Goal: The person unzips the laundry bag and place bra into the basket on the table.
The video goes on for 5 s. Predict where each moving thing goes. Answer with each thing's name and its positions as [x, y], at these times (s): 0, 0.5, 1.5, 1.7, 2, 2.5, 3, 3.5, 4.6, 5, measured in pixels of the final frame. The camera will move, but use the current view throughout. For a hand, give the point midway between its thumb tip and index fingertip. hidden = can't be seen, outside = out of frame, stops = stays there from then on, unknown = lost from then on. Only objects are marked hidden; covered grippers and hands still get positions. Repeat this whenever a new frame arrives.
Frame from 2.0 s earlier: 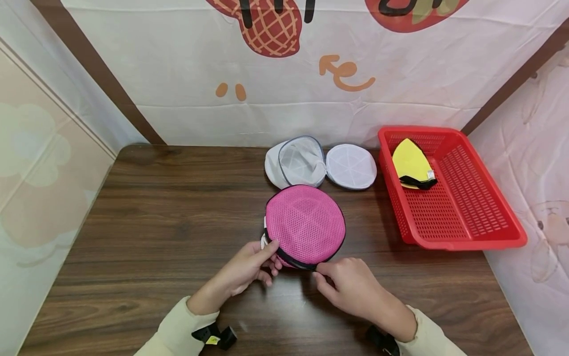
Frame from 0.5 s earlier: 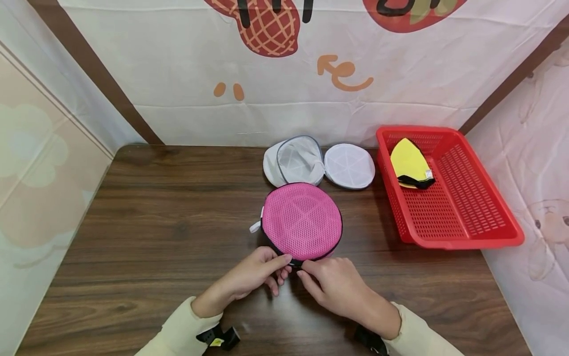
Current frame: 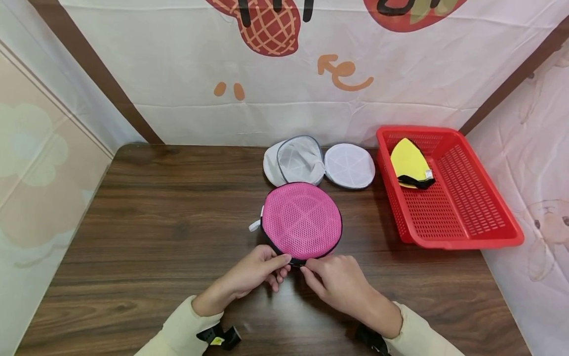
left hand: [277, 266] [276, 266] [270, 265] [269, 265] [269, 266] [269, 264] [268, 260] [264, 250] [279, 256] [284, 259]
right hand: [298, 275] [301, 274] [330, 259] [336, 252] [343, 238] [341, 232] [345, 236] [344, 247] [321, 271] [306, 276]

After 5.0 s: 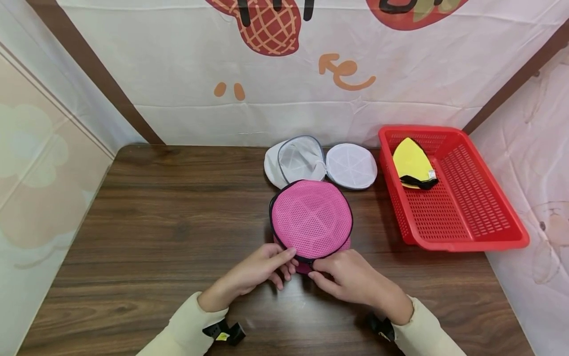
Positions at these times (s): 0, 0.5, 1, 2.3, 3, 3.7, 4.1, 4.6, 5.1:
right hand: [307, 278] [305, 278] [305, 277] [326, 267] [347, 250] [351, 227] [352, 226] [353, 233] [353, 251]

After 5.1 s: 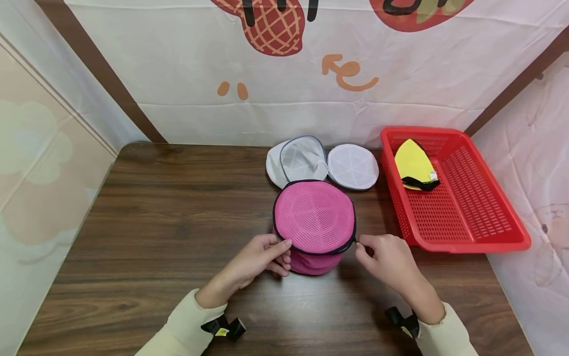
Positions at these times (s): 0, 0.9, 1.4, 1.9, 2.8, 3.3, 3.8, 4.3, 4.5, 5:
left hand: [279, 251] [292, 258] [291, 259] [291, 261] [287, 263] [289, 258] [272, 243] [262, 226] [261, 225] [263, 230]
right hand: [355, 251] [319, 274] [319, 272] [326, 270] [353, 249] [349, 244] [347, 238] [304, 239] [287, 241] [283, 242]

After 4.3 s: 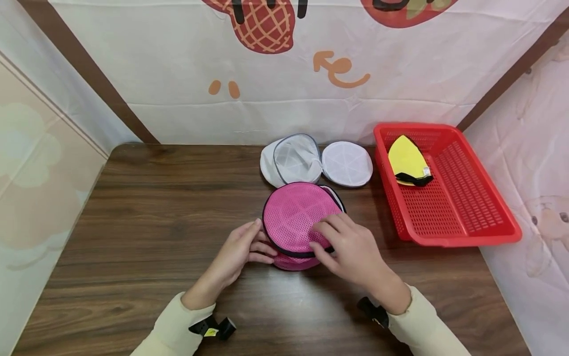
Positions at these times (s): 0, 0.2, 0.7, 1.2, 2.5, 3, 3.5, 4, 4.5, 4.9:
pink mesh laundry bag: [302, 224] [302, 225] [298, 226] [299, 226] [298, 227] [298, 227] [296, 228] [291, 228] stops
left hand: [257, 226] [255, 225] [257, 229] [262, 235] [256, 248] stops
right hand: [299, 237] [281, 240] [277, 241] [279, 241] [325, 208] [352, 207] [355, 228] [358, 245] [357, 256] [338, 230]

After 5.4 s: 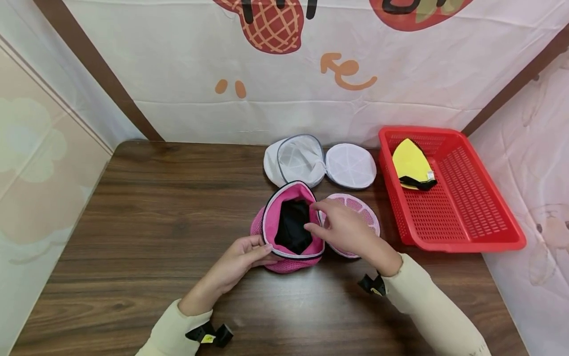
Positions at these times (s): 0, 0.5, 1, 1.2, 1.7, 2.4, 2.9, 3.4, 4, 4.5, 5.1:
right hand: [297, 217] [284, 215] [283, 223] [283, 223] [281, 224] [289, 224] [283, 226] [280, 225] [277, 220] [276, 225] [281, 211]

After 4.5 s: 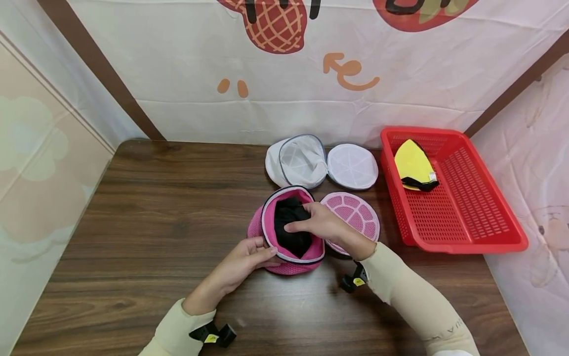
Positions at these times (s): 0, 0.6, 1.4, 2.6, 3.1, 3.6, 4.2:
pink mesh laundry bag: [291, 233] [290, 237] [286, 249] [293, 231] stops
black bra: [293, 223] [294, 219] [306, 210] [361, 186] [403, 182] [443, 177] [442, 191]
right hand: [277, 225] [283, 211] [307, 193] [369, 170] unknown

